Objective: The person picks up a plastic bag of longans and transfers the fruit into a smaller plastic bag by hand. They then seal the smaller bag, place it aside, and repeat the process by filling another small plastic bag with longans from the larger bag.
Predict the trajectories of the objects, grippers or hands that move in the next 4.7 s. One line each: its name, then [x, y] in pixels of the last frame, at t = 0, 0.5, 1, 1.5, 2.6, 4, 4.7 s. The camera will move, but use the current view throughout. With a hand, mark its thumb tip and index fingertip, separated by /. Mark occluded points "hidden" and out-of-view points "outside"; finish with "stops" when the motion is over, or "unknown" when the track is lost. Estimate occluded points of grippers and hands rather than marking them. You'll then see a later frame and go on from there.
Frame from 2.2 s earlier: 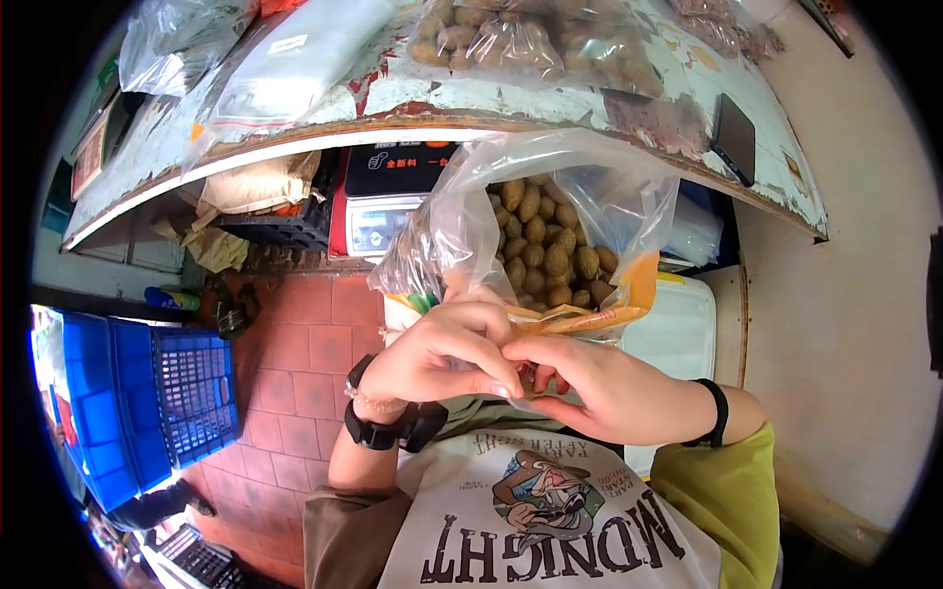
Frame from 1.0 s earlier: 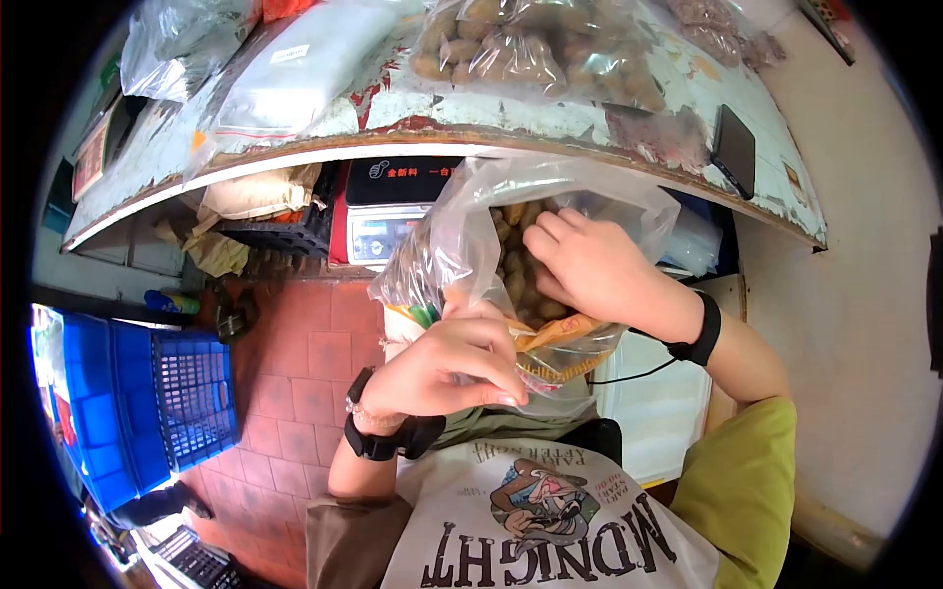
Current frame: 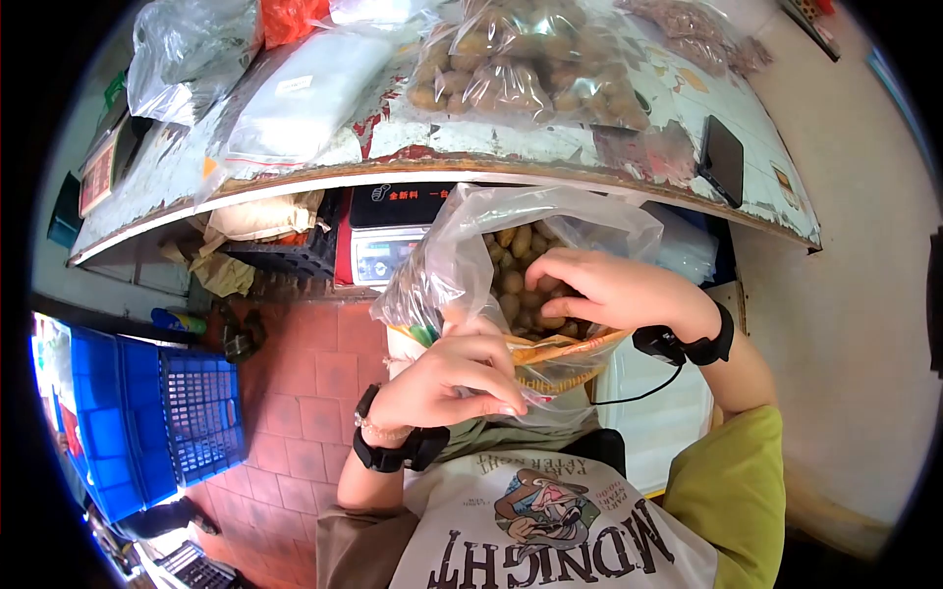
large clear fruit bag with orange band: [516, 283] [519, 276] [522, 272] [534, 267] [538, 280] [520, 271] [515, 272]
small clear zip bag: [551, 401] [553, 397] [553, 398] [528, 406] [527, 423] [541, 400] [547, 387]
handful of brown longans: [557, 297] [562, 273] [548, 290] [556, 377] hidden hidden hidden
left hand: [513, 416]/[520, 408] [512, 412]/[519, 405] [509, 415]/[517, 406] [507, 423]/[516, 415] [505, 431]/[514, 424] [507, 380]/[508, 378] [508, 392]/[508, 387]
right hand: [549, 312]/[537, 281] [558, 288]/[534, 257] [539, 297]/[525, 275] [561, 373]/[540, 354] [546, 435]/[508, 405] [571, 319]/[561, 268] [539, 316]/[526, 273]

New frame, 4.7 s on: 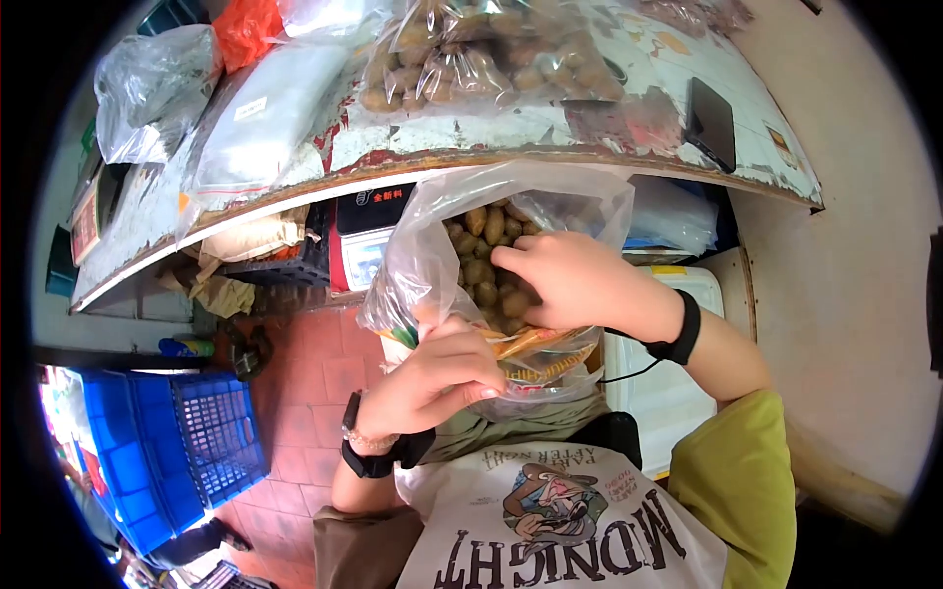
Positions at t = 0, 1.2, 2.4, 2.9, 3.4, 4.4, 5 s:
small clear zip bag: [538, 386] [526, 415] [524, 418] [520, 417] [518, 427] [531, 440] [518, 435]
left hand: [498, 394]/[497, 389] [488, 440]/[496, 444] [484, 432]/[496, 433] [482, 431]/[491, 434] [482, 485]/[486, 482] [471, 427]/[469, 421] [491, 471]/[452, 409]
right hand: [528, 309]/[510, 266] [552, 318]/[502, 246] [548, 435]/[560, 413] [562, 407]/[569, 400] [561, 379]/[574, 374] [546, 417]/[561, 409] [546, 411]/[556, 405]

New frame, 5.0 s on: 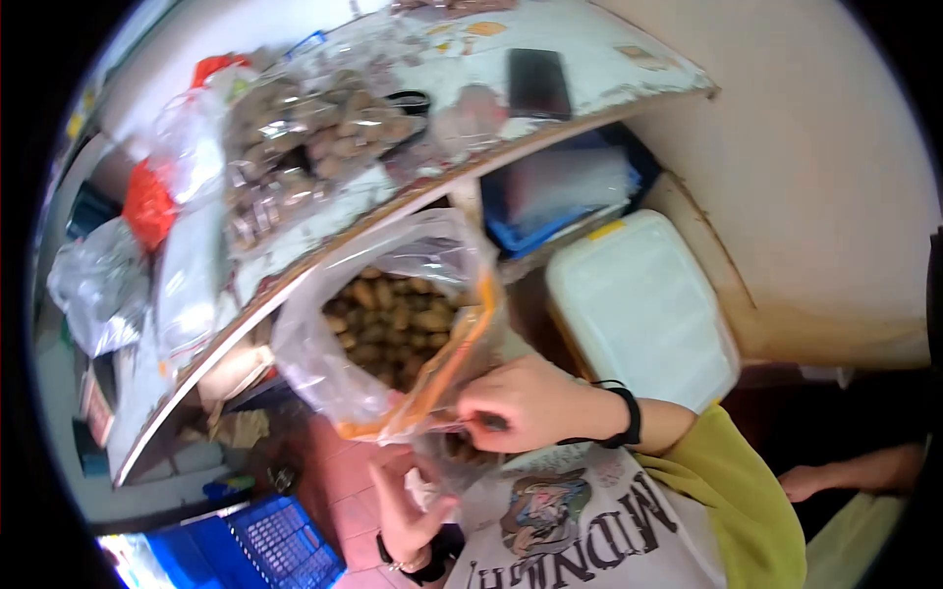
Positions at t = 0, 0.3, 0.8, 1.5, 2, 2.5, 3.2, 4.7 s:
large clear fruit bag with orange band: [392, 324] [392, 324] [392, 324] [498, 349] [660, 284] [690, 307] stops
small clear zip bag: [457, 454] [453, 456] [432, 494] [444, 473] [635, 313] [676, 305] [660, 344] [610, 253]
left hand: [461, 492]/[404, 450] [482, 485]/[407, 432] [412, 503]/[396, 505] [468, 427]/[454, 431] [621, 207]/[615, 230] [687, 270]/[675, 277] [659, 327]/[655, 325] [588, 245]/[584, 242]
right hand: [477, 424]/[479, 417] [476, 417]/[478, 410] [501, 253]/[520, 265] [572, 305]/[571, 305] [698, 281]/[697, 296] [729, 322]/[725, 322] [722, 372]/[744, 354] [573, 492]/[566, 492]

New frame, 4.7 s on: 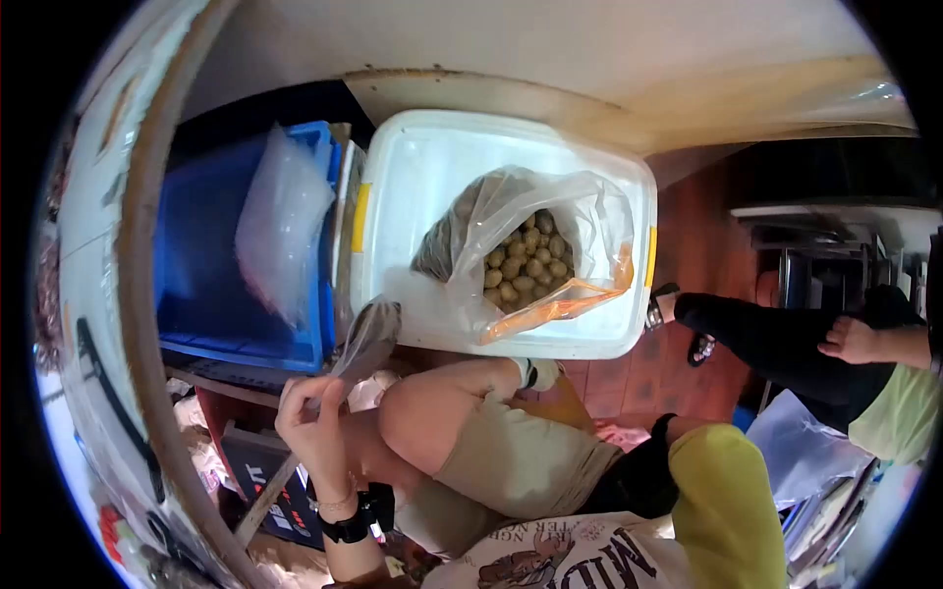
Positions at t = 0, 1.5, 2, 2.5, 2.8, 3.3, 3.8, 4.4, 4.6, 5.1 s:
small clear zip bag: [368, 336] [448, 365] [446, 371] [441, 364] [433, 352] [427, 366] [414, 369] [426, 365] [422, 364] [414, 377]
handful of brown longans: hidden hidden hidden hidden hidden hidden hidden [497, 247] [514, 247] [428, 399]
left hand: [339, 377]/[332, 381] [437, 355]/[427, 360] [418, 339]/[418, 356] [409, 348]/[413, 362] [397, 346]/[378, 345] [391, 366]/[401, 351] [376, 372]/[374, 342] [407, 374]/[396, 341] [404, 373]/[391, 338] [408, 388]/[393, 348]
right hand: [599, 421]/[595, 422] [488, 458]/[461, 435] [467, 402]/[470, 387] [545, 270]/[546, 246] [517, 313]/[510, 203] [494, 297]/[506, 212] [467, 293]/[467, 223] [479, 252]/[480, 212] [508, 233]/[514, 213] [430, 361]/[413, 380]

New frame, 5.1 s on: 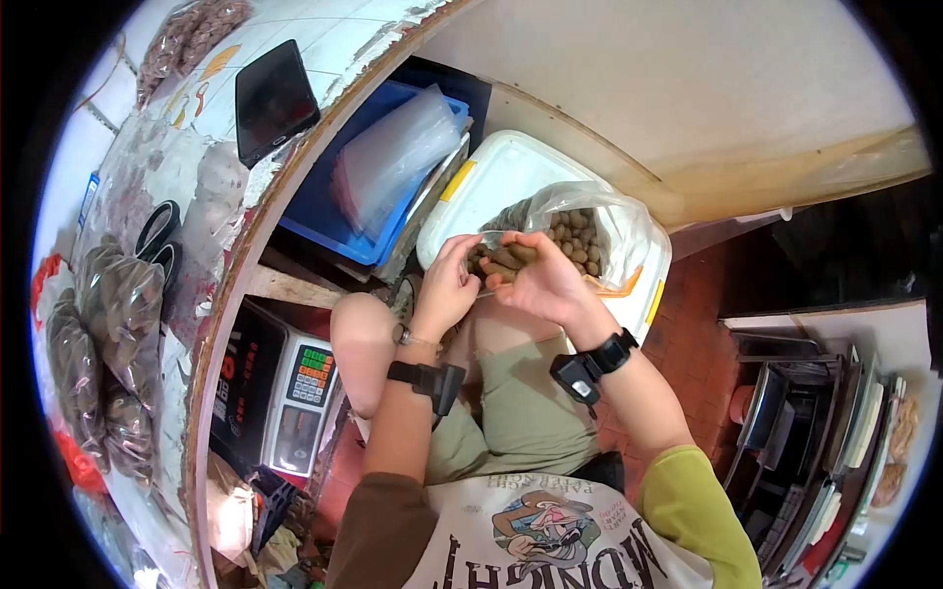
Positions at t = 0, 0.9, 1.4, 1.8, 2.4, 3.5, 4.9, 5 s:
large clear fruit bag with orange band: [575, 239] [575, 239] [575, 239] [575, 239] [575, 239] [575, 239] [534, 206] [538, 204]
handful of brown longans: hidden hidden hidden hidden [571, 243] [499, 263] hidden hidden
right hand: [522, 231]/[506, 236] [603, 236]/[589, 240] [527, 257]/[550, 190] [533, 237]/[561, 204] [569, 224]/[570, 220] [524, 240]/[502, 244] [481, 155]/[470, 163] [495, 161]/[483, 177]

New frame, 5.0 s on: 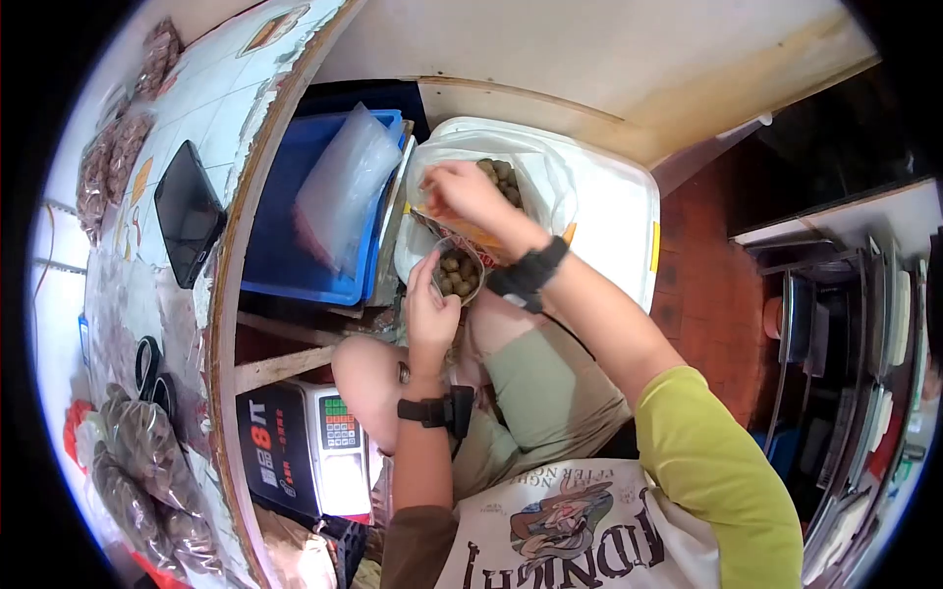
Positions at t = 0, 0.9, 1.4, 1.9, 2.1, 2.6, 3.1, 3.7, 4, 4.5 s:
large clear fruit bag with orange band: [494, 191] [499, 210] stops
small clear zip bag: [457, 272] [453, 277] [445, 283] [448, 282] [450, 279] [451, 278] [447, 284] stops
handful of brown longans: hidden hidden hidden [482, 220] [486, 212] [519, 201] [472, 287] [457, 282] [456, 277] hidden
right hand: [430, 167]/[425, 186] [479, 242]/[462, 196] [477, 234]/[465, 207] [478, 231]/[469, 204] [481, 229]/[472, 199] [503, 170]/[502, 175] [455, 261]/[444, 253] [448, 260]/[440, 251] [449, 252]/[437, 255] [455, 251]/[447, 252]

